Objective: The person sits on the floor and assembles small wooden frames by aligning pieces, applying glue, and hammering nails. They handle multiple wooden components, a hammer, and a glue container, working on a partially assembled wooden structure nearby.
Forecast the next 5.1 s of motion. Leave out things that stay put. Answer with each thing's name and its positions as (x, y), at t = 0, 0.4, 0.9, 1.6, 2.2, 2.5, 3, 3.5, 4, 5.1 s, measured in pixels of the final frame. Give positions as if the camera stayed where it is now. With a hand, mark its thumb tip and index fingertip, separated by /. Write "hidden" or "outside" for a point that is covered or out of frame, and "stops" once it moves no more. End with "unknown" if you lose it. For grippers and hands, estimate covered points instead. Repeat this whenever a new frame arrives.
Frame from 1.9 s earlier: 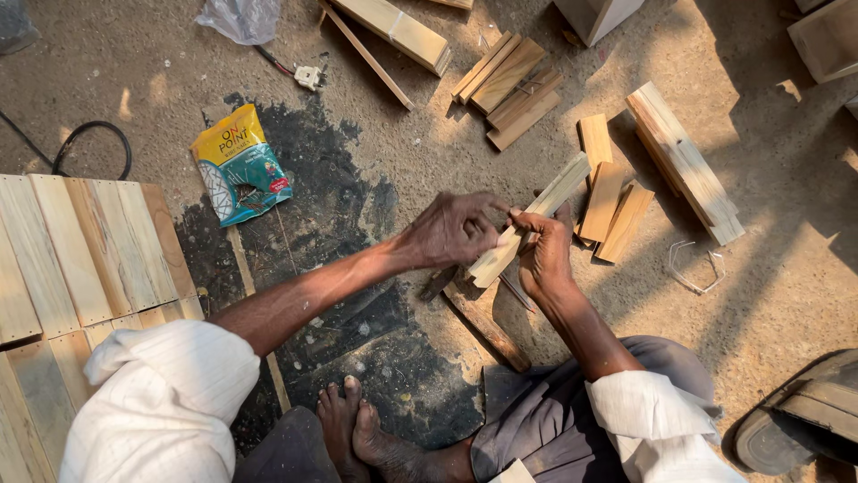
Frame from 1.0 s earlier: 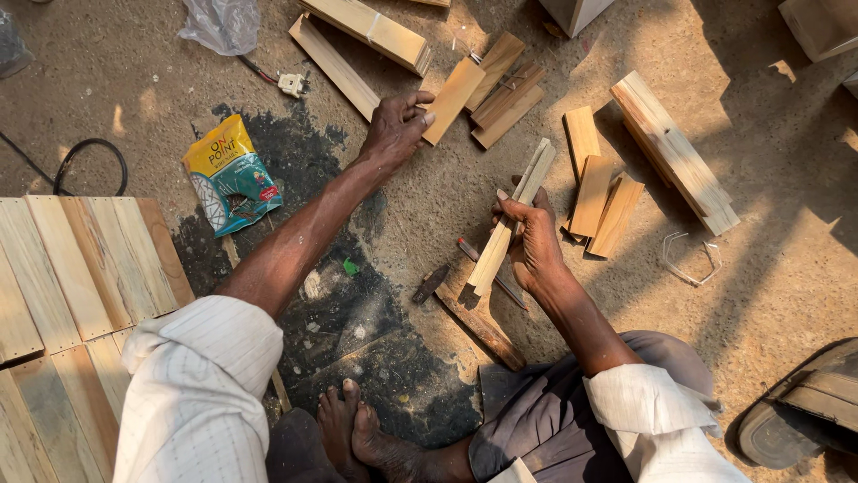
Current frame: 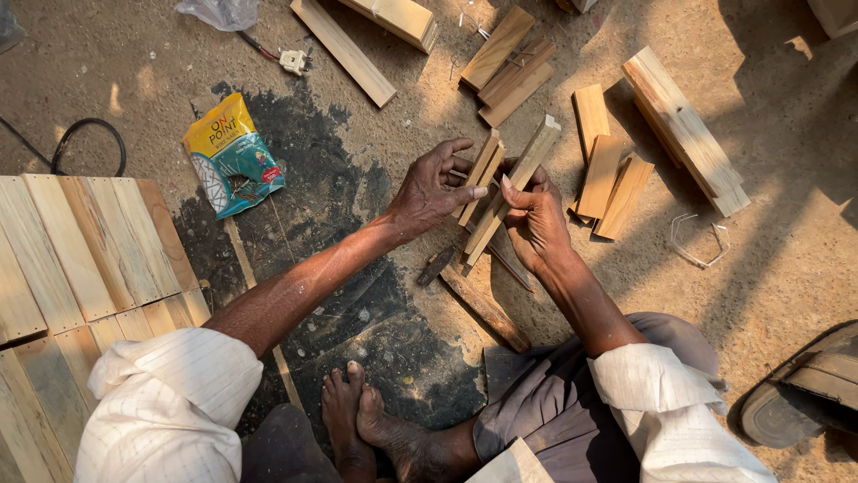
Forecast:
pair of long pale wooden slats: (512, 189) (512, 180) (508, 187) (497, 193) (344, 272) (355, 304) (355, 305) (356, 303) (355, 304) (338, 310)
pair of short brown wooden slats: (479, 177) (491, 178) (488, 180) (480, 185) (339, 273) (353, 308) (356, 306) (357, 304) (357, 304) (332, 313)
pair of short brown wooden slats: (610, 186) (610, 186) (610, 186) (610, 186) (610, 186) (610, 186) (626, 175) (609, 177) (617, 169) (501, 179)
left hand: (481, 194)/(470, 145) (491, 199)/(490, 153) (497, 211)/(489, 157) (494, 215)/(483, 162) (333, 288)/(337, 257) (347, 316)/(346, 287) (351, 322)/(347, 286) (356, 321)/(346, 287) (354, 321)/(345, 288) (356, 52)/outside
right hand: (507, 182)/(513, 160) (502, 183)/(504, 160) (502, 188)/(500, 160) (487, 197)/(483, 165) (516, 170)/(534, 139) (623, 180)/(687, 148) (631, 189)/(679, 140) (636, 164)/(657, 130) (622, 166)/(661, 139) (514, 199)/(534, 149)

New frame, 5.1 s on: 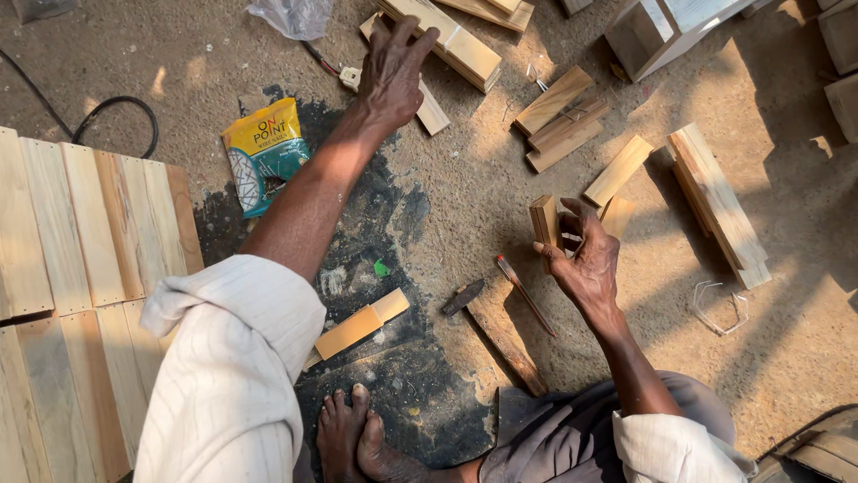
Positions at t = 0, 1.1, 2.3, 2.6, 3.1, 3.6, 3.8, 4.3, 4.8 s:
pair of short brown wooden slats: (546, 225) (553, 224) (551, 221) (551, 231) (532, 231) (574, 219) (615, 211) (674, 234) (676, 234)
pair of long pale wooden slats: (420, 97) (420, 97) (524, 160) (540, 226) (523, 236) (559, 224) (593, 189) (655, 227) (656, 225)
pair of short tan wooden slats: (618, 170) (618, 170) (618, 170) (618, 170) (618, 170) (618, 170) (618, 170) (621, 166) (611, 217)
left hand: (401, 83)/(426, 37) outside (501, 199)/(510, 153) (541, 227)/(545, 191) (525, 223)/(521, 183) (562, 211)/(558, 169) (577, 215)/(568, 173) (601, 203)/(603, 165) (582, 261)/(607, 216)
right hand: (538, 244)/(564, 200) (537, 254)/(556, 211) (530, 245)/(557, 200) (529, 248)/(543, 207) (503, 256)/(529, 209) (532, 241)/(575, 193) (575, 235)/(619, 188) (639, 268)/(688, 238) (649, 250)/(705, 225)

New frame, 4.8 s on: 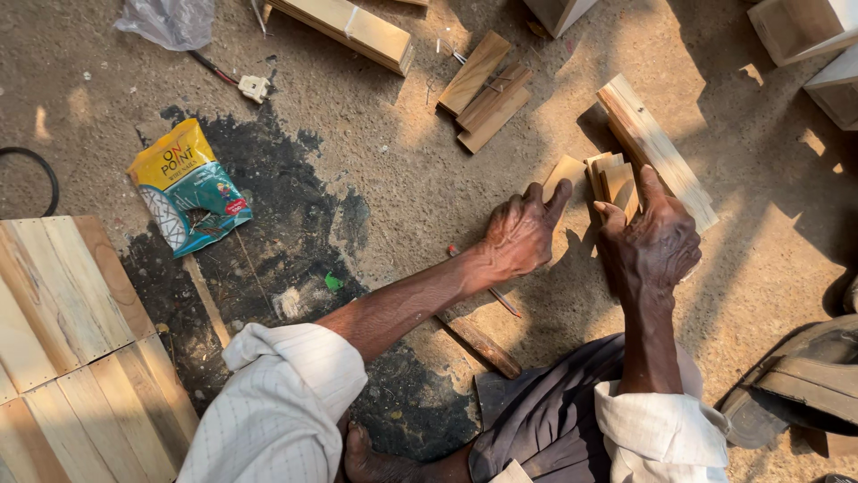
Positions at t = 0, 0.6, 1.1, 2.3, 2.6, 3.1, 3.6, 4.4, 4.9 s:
pair of long pale wooden slats: (601, 185) (597, 186) (618, 230) stops
pair of short tan wooden slats: (558, 182) (502, 187) (461, 192) stops
left hand: (541, 227)/(557, 177) (491, 200)/(498, 167) outside unknown
right hand: (602, 207)/(652, 173) (595, 195)/(633, 160) (502, 202)/(517, 168) (532, 188)/(555, 155) (518, 199)/(536, 167) (500, 210)/(513, 175) (500, 209)/(516, 173) (500, 210)/(518, 174) (516, 202)/(538, 165)

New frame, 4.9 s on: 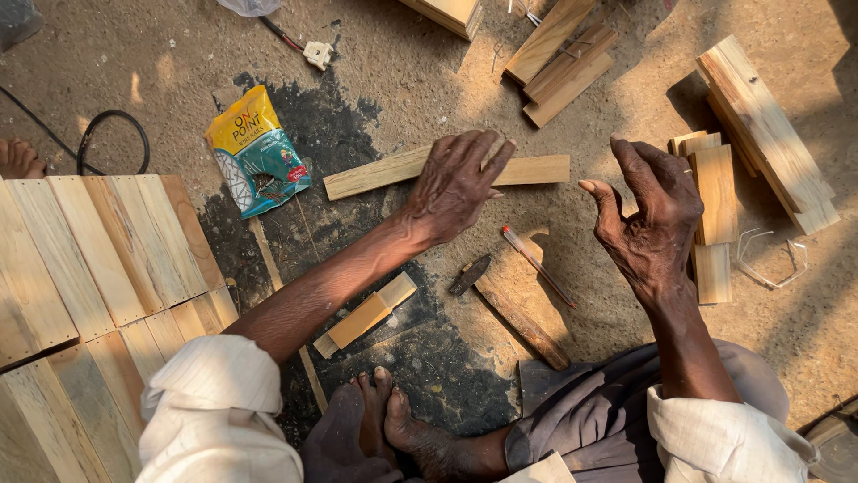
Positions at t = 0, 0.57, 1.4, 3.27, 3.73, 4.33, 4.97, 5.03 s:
pair of short tan wooden slats: (526, 170) (451, 159) (415, 160) (587, 171) stops
pair of long pale wooden slats: (394, 169) (394, 169) (392, 167) (571, 164) stops
pair of long pale wooden slats: hidden hidden hidden hidden hidden outside (373, 145) (370, 144)
left hand: (491, 190)/(501, 141) (438, 169)/(451, 135) (392, 176)/(408, 134) unknown
right hand: (585, 183)/(615, 143) (584, 183)/(613, 142) (504, 232)/(513, 191) (471, 286)/(459, 253) (468, 284)/(461, 255) (486, 261)/(480, 228) (494, 257)/(486, 217) (493, 258)/(487, 218)

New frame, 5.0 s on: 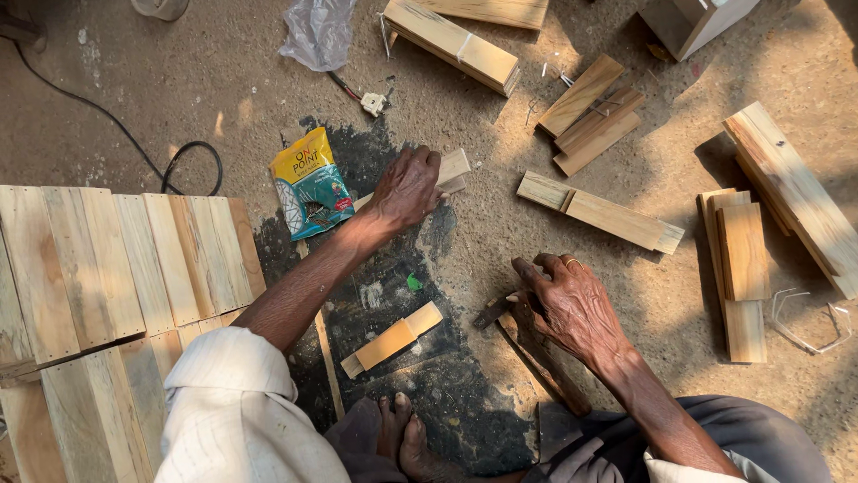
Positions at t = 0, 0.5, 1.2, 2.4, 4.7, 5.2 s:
pair of long pale wooden slats: (412, 182) (405, 198) hidden (458, 188) stops
pair of short brown wooden slats: (579, 95) (579, 95) (579, 95) (456, 165) (454, 183) (454, 183)
left hand: (438, 193)/(431, 163) (434, 206)/(423, 176) (511, 151)/(508, 127) (421, 178)/(438, 156) unknown

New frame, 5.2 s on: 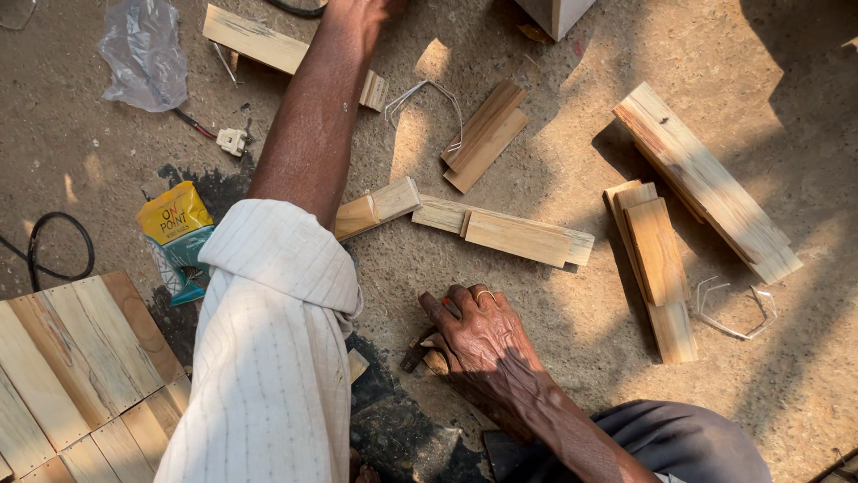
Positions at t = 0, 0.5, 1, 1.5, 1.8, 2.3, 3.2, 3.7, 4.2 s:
pair of long pale wooden slats: hidden outside (355, 304) (392, 278) stops
pair of short brown wooden slats: (485, 137) (485, 137) (485, 137) (485, 137) (500, 113) (491, 142) (497, 131) (330, 321) (334, 306)
white string loop: (429, 98) (429, 98) (429, 98) (429, 98) (450, 69) (421, 122) stops
right hand: (437, 337)/(426, 295) (439, 324)/(429, 283) (485, 320)/(448, 273) (474, 323)/(446, 277) (479, 331)/(450, 278) (478, 334)/(451, 279) (477, 325)/(449, 280) (474, 321)/(448, 277) (475, 313)/(451, 275)

